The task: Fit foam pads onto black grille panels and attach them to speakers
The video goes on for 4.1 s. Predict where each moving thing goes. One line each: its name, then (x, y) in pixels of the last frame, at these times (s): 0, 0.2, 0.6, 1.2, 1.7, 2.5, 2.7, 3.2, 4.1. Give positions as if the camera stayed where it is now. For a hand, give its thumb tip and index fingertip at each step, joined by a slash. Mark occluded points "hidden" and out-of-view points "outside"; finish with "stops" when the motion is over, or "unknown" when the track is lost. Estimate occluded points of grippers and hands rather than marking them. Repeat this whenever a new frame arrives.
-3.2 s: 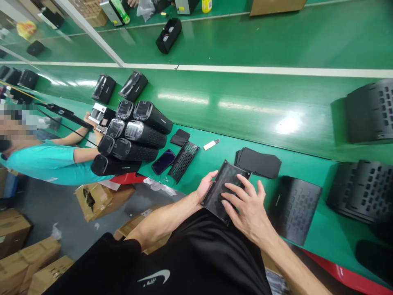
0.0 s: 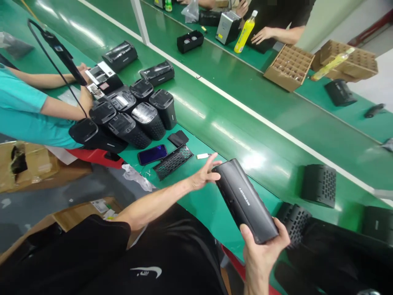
black speaker body: (246, 201) (243, 207) (233, 206) (215, 223) (233, 218) (222, 231) (220, 235) (217, 232) (218, 216)
black grille panel with foam lining: (233, 209) (233, 217) (222, 214) (205, 236) hidden hidden hidden hidden (215, 217)
left hand: (224, 180)/(227, 158) (220, 188)/(235, 166) (217, 191)/(224, 174) (200, 211)/(205, 189) (224, 188)/(223, 182) (199, 219)/(207, 193) (200, 221)/(206, 196) (197, 221)/(204, 193) (211, 195)/(210, 184)
right hand: (241, 219)/(275, 215) (247, 232)/(276, 219) (240, 227)/(259, 213) (229, 245)/(239, 226) (228, 233)/(246, 209) (234, 260)/(245, 231) (228, 258)/(242, 235) (227, 255)/(238, 235) (236, 221)/(229, 219)

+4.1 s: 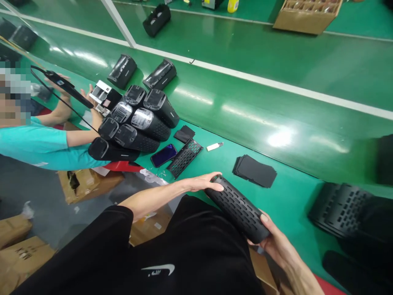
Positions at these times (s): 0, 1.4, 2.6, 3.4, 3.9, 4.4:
black speaker body: (238, 209) (263, 176) (314, 140) stops
black grille panel with foam lining: (237, 209) hidden (322, 140) stops
black perforated grille panel: (182, 161) (182, 161) (182, 163) (229, 198) (225, 201) (225, 201)
thin black foam pad: hidden hidden hidden (253, 170) (255, 171) (354, 209)
left hand: (225, 189)/(225, 176) (216, 156)/(218, 155) (185, 173)/(184, 174) (226, 211)/(220, 210) (243, 161)/(240, 155) (242, 161)/(240, 153)
right hand: (259, 213)/(252, 211) (280, 189)/(273, 178) (267, 184)/(273, 185) (246, 166)/(248, 171) (250, 166)/(248, 170) (369, 225)/(368, 221)

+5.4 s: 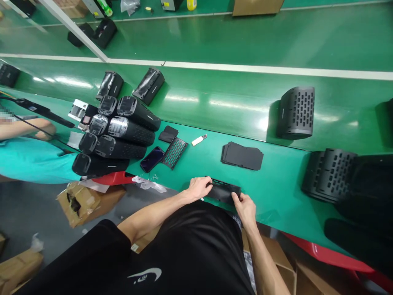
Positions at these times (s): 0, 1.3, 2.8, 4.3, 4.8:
black speaker body: (149, 86) (149, 86) (149, 86) (149, 86) (166, 87)
left hand: (211, 186)/(211, 185) (206, 173)/(207, 171) (205, 178)/(208, 169) unknown
right hand: (232, 192)/(236, 200) (244, 191)/(247, 188) (242, 188)/(250, 191) (229, 144)/(227, 144) (148, 101)/(152, 101)

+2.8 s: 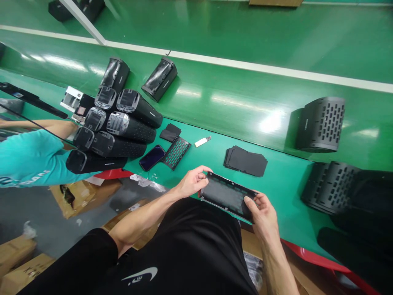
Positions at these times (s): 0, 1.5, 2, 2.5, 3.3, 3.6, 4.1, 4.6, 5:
black speaker body: (160, 79) (160, 79) (163, 80) (206, 90) (217, 94) (222, 116) (230, 146) (243, 197) (226, 190)
black perforated grille panel: (228, 197) hidden hidden hidden (182, 157) (180, 162) (185, 177) (207, 175) (212, 178)
thin black foam pad: (228, 196) hidden hidden hidden (183, 157) (181, 162) (186, 177) (208, 174) hidden
right hand: (245, 196)/(252, 198) (237, 150)/(233, 149) (150, 95)/(154, 94) (199, 97)/(213, 78) (217, 97)/(228, 89) (232, 114)/(234, 113) unknown

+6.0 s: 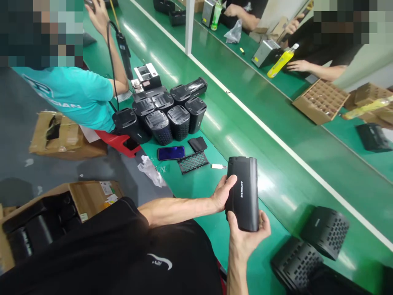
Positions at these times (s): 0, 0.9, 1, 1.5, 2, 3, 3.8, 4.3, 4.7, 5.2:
black speaker body: (243, 193) (276, 239) (277, 241) (274, 242) (304, 253) (274, 238) (256, 233) (240, 222) (253, 216) (294, 173)
black perforated grille panel: (230, 193) hidden hidden hidden hidden hidden (233, 239) (230, 224) (238, 220) (299, 174)
left hand: (235, 175)/(237, 179) (212, 217)/(225, 189) (206, 221)/(217, 193) (206, 217)/(214, 193) (219, 197)/(228, 204) (209, 216)/(217, 196) (212, 209)/(213, 195) (216, 205)/(215, 192) (212, 212)/(217, 190) (257, 206)/(260, 194)
right hand: (230, 214)/(266, 214) (236, 273)/(250, 250) (228, 274)/(240, 251) (226, 265)/(239, 248) (246, 255)/(303, 258) (225, 263)/(242, 247) (234, 246)/(236, 237) (231, 236)/(224, 231) (234, 242)/(230, 234) (287, 187)/(275, 185)

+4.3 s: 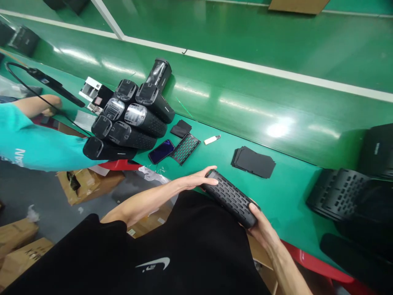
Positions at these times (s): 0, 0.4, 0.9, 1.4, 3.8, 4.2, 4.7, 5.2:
black speaker body: (230, 198) (237, 189) (291, 103) (309, 109) stops
black perforated grille panel: (230, 199) (235, 193) (297, 103) (309, 103) stops
black perforated grille panel: (185, 148) (185, 148) (185, 148) (185, 148) (188, 148) (217, 173) (225, 181) (231, 188)
thin black foam pad: hidden hidden (270, 134) (271, 133) (225, 175) (215, 156) (221, 170) (229, 179)
left hand: (219, 182)/(218, 168) (215, 192)/(217, 166) (237, 175)/(246, 156) (244, 129)/(249, 132) (183, 146)/(183, 144) (214, 162)/(212, 164) (229, 169)/(225, 172) (221, 167)/(219, 166)
right hand: (248, 203)/(244, 198) (253, 207)/(250, 199) (295, 123)/(282, 127) (252, 150)/(255, 158) (246, 181)/(244, 184) (238, 163)/(231, 164) (242, 180)/(247, 172) (249, 186)/(255, 188)

